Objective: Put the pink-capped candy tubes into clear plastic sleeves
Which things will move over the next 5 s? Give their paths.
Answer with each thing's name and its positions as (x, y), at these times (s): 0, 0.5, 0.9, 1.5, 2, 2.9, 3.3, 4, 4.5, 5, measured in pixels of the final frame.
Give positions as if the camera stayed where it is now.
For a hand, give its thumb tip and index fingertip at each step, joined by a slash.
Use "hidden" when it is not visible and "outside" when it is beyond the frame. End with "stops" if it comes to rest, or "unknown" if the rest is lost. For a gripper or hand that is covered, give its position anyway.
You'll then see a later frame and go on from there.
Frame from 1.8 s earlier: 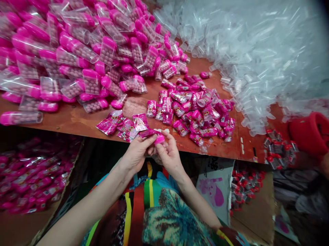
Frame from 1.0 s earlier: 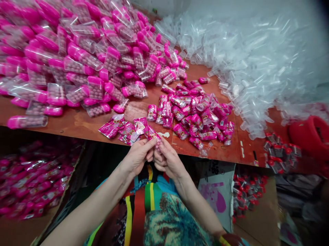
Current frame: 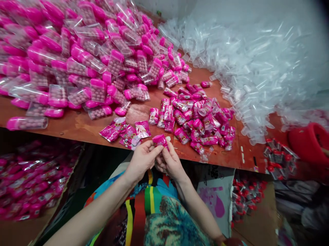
pink-capped candy tube: hidden hidden hidden hidden hidden hidden hidden (171, 77) (165, 95) (164, 139)
pink printed plastic sleeve: (143, 129) (143, 129) (143, 129) (143, 129) (141, 127) (146, 124) (146, 121) (142, 109) (138, 110) (146, 127)
left hand: (165, 145)/(163, 145) (162, 144)/(162, 143) (137, 135)/(138, 133) (138, 135)/(138, 132) (148, 137)/(146, 144) (155, 128)/(151, 138) (153, 119)/(150, 130) (145, 110)/(141, 119) (141, 110)/(136, 122) (151, 128)/(148, 138)
right hand: (164, 148)/(160, 137) (162, 143)/(157, 138) (165, 123)/(175, 109) (147, 134)/(147, 131) (149, 134)/(143, 131) (156, 127)/(153, 131) (155, 121)/(150, 126) (168, 75)/(176, 74) (160, 98)/(165, 85) (164, 141)/(165, 131)

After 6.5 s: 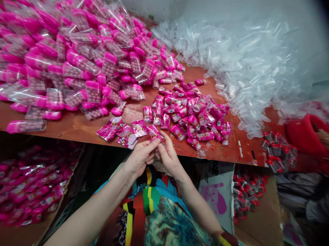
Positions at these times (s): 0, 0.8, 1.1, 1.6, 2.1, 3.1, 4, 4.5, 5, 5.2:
pink-capped candy tube: (158, 142) (157, 139) (180, 116) hidden hidden hidden hidden hidden hidden hidden
pink printed plastic sleeve: (154, 133) (155, 135) (180, 115) hidden hidden hidden hidden hidden hidden hidden
pink-capped candy tube: hidden hidden hidden (126, 91) (160, 127) (163, 147) (168, 141) (165, 146) (161, 149) (160, 150)
pink printed plastic sleeve: (140, 128) (140, 128) (140, 128) (140, 128) (140, 128) (146, 135) (149, 139) stops
left hand: (160, 139)/(159, 148) (162, 141)/(159, 150) (154, 135)/(157, 140) (136, 129)/(138, 133) (128, 132)/(131, 134) (148, 138)/(145, 146) (155, 140)/(152, 147) (150, 135)/(148, 143) stops
right hand: (160, 145)/(159, 133) (159, 146)/(158, 137) (182, 126)/(180, 124) (127, 97)/(123, 87) (151, 127)/(152, 125) (154, 144)/(152, 137) (158, 139)/(158, 137) (162, 147)/(161, 147) (159, 150)/(157, 142) (164, 148)/(156, 139)

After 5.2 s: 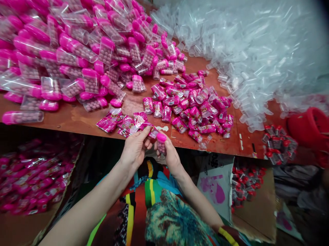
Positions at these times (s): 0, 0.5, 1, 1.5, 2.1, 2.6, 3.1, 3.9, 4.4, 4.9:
pink-capped candy tube: (161, 141) (160, 138) (163, 138) (157, 139) (158, 138) (155, 139) (154, 136) (159, 132) hidden hidden
pink printed plastic sleeve: (149, 129) (148, 128) (147, 128) (149, 126) (152, 127) (149, 124) (152, 132) (159, 130) hidden hidden
left hand: (153, 127)/(149, 136) (152, 126)/(149, 134) (150, 125)/(147, 135) (155, 128)/(152, 136) (159, 133)/(157, 141) (157, 131)/(154, 142) (159, 135)/(157, 141) (163, 136)/(165, 140) (131, 125)/(133, 124) unknown
right hand: (165, 140)/(157, 131) (158, 141)/(161, 133) (157, 142)/(165, 131) (156, 142)/(160, 134) (157, 142)/(161, 132) (157, 143)/(159, 131) (158, 143)/(160, 135) (161, 134)/(161, 133) (139, 125)/(139, 116) (145, 129)/(143, 118)

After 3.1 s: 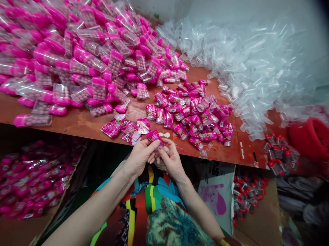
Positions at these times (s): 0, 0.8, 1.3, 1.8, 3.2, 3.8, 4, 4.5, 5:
pink-capped candy tube: (157, 143) (162, 138) hidden hidden hidden hidden hidden hidden hidden
pink printed plastic sleeve: (154, 138) (161, 136) hidden hidden hidden hidden hidden hidden hidden
pink-capped candy tube: (142, 92) (142, 92) (142, 92) (142, 92) (138, 90) (152, 131) (156, 139) (160, 139) (159, 142)
pink printed plastic sleeve: (143, 126) (143, 126) (143, 126) (144, 125) (128, 119) (136, 126) (141, 126) (148, 127) (151, 126)
left hand: (162, 141)/(159, 148) (166, 143)/(167, 147) (135, 131)/(136, 130) unknown
right hand: (160, 150)/(162, 141) (164, 141)/(163, 139) (142, 131)/(143, 122) (148, 135)/(146, 125) (134, 93)/(140, 85) (156, 128)/(147, 124) (161, 137)/(152, 136) (165, 141)/(162, 133) (161, 145)/(163, 132)

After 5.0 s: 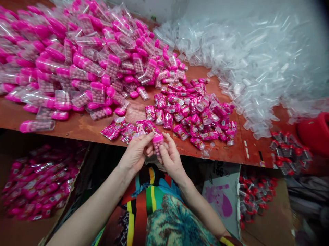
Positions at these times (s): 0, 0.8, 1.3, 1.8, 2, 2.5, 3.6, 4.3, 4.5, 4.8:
pink-capped candy tube: (158, 143) (154, 143) (158, 141) (153, 136) (148, 138) (148, 139) (148, 141) hidden hidden hidden
pink printed plastic sleeve: (150, 128) (147, 128) (156, 136) (153, 135) (150, 138) (150, 140) (150, 143) hidden hidden hidden
left hand: (155, 134)/(154, 143) (155, 135)/(154, 143) (163, 143)/(161, 152) (155, 134)/(157, 136) (153, 135)/(155, 134) (153, 137)/(150, 130) (151, 138)/(148, 132) (132, 132)/(133, 130) (133, 132)/(134, 130) (138, 133)/(139, 132)
right hand: (160, 146)/(162, 133) (158, 148)/(159, 137) (163, 143)/(161, 138) (162, 140)/(160, 137) (152, 146)/(150, 142) (152, 147)/(150, 146) (155, 150)/(152, 158) (146, 127)/(146, 120) (144, 133)/(144, 125) (147, 133)/(146, 128)

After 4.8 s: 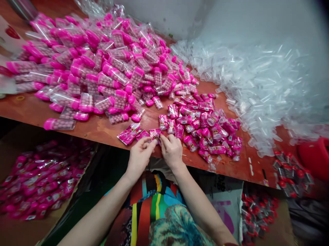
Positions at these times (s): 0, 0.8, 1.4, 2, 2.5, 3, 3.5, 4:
pink-capped candy tube: hidden hidden hidden hidden (138, 112) (169, 139) (168, 147) (169, 150)
pink printed plastic sleeve: (155, 135) (163, 138) (159, 136) (157, 132) (134, 127) (147, 135) (162, 137) (166, 139)
left hand: (156, 141)/(154, 139) (157, 141)/(151, 149) (164, 140)/(159, 151) (158, 134)/(158, 140) (133, 129)/(132, 136) (145, 132)/(141, 141) (162, 139)/(159, 145) (164, 142)/(162, 150)
right hand: (160, 140)/(159, 135) (165, 141)/(168, 143) (166, 142)/(165, 151) (161, 135)/(161, 142) (138, 116)/(135, 113) (167, 138)/(164, 135) (172, 150)/(170, 138) (171, 153)/(171, 144)

